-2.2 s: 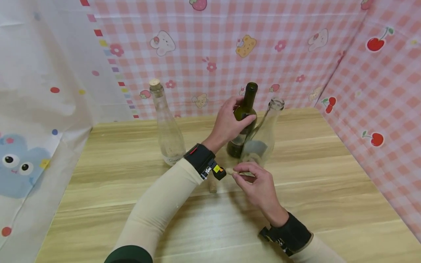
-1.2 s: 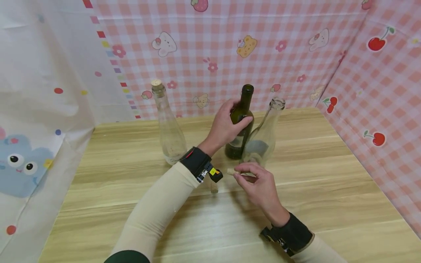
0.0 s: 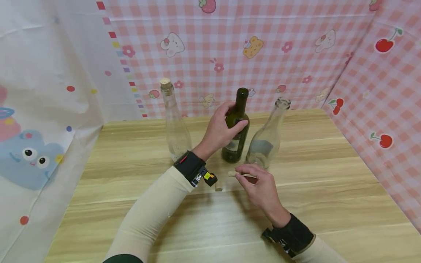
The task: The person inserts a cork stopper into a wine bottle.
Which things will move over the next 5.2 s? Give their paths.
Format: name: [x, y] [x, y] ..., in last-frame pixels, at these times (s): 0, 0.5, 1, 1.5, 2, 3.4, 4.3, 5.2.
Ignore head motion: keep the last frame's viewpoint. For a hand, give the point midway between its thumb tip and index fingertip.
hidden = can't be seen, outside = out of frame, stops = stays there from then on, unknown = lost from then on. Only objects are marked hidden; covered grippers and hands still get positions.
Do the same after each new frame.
dark green wine bottle: [236, 129] [232, 131] [225, 132] [222, 134] [220, 134] [214, 135] stops
tan cork stopper: [233, 174] [232, 176] [230, 177] [229, 178] [229, 178] [227, 176] [228, 159] [230, 136]
left hand: [241, 114] [236, 115] [231, 118] [227, 119] [224, 120] [217, 121] stops
right hand: [234, 171] [232, 173] [230, 174] [229, 174] [230, 174] [227, 172] [226, 156] [227, 132]

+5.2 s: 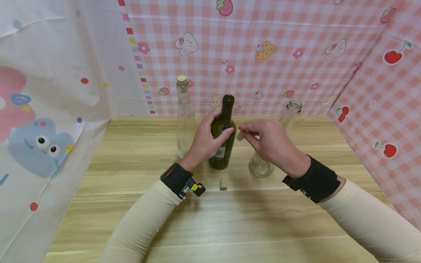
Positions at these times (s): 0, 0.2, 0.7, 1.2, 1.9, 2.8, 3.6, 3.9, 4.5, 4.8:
tan cork stopper: [240, 136] [241, 130] [242, 117] [240, 106] [241, 95] [229, 93] stops
right hand: [238, 132] [238, 128] [239, 113] [236, 103] [236, 91] [225, 89] [223, 92] stops

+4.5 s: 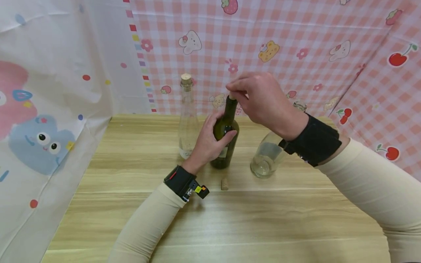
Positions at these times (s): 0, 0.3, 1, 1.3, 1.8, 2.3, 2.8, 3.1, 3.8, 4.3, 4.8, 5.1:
left hand: [231, 121] [231, 121] [230, 122] [230, 122] [230, 121] [231, 122] [231, 122] [230, 122] [230, 122] [231, 123] [229, 129] [227, 131]

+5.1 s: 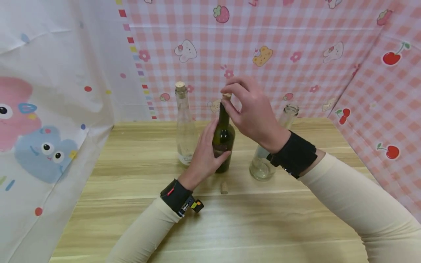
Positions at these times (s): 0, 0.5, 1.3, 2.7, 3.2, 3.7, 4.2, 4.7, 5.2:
tan cork stopper: [224, 188] [224, 188] [224, 188] [224, 188] [224, 188] [223, 187] [223, 187] [223, 181] [225, 175]
left hand: [223, 134] [217, 143] [212, 162] [211, 171] [211, 172] [212, 175] [213, 175] [215, 175] [220, 173]
right hand: [221, 98] [233, 114] [230, 145] [222, 172] [220, 181] [220, 184] [220, 183] [221, 178] [225, 171]

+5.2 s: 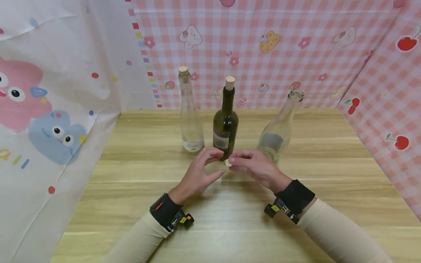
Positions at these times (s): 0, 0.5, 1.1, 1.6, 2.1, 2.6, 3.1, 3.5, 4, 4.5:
tan cork stopper: [228, 163] [228, 162] [227, 162] [227, 162] [228, 163] [227, 164] [227, 164] [228, 166] [231, 164] [240, 167]
left hand: [222, 161] [226, 161] [226, 162] [226, 162] [226, 163] [227, 163] [226, 163] [227, 164] [230, 163] [236, 154]
right hand: [227, 159] [230, 158] [229, 158] [232, 157] [234, 153] [226, 160] [226, 162] [226, 164] [231, 163] [238, 165]

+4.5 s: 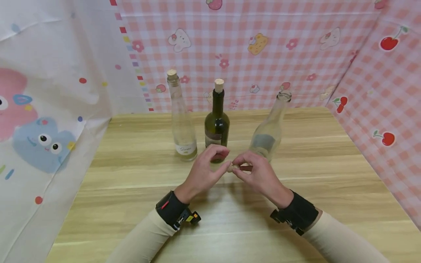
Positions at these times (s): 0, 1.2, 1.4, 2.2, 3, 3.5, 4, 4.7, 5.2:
tan cork stopper: [232, 168] [249, 174] [251, 174] [251, 175] [256, 177] [258, 177] [258, 177] [258, 178] [255, 178]
left hand: [228, 156] [255, 138] [257, 135] [264, 129] [275, 123] [277, 123] [276, 125] [273, 126] [267, 127]
right hand: [230, 167] [248, 172] [250, 172] [250, 173] [254, 174] stops

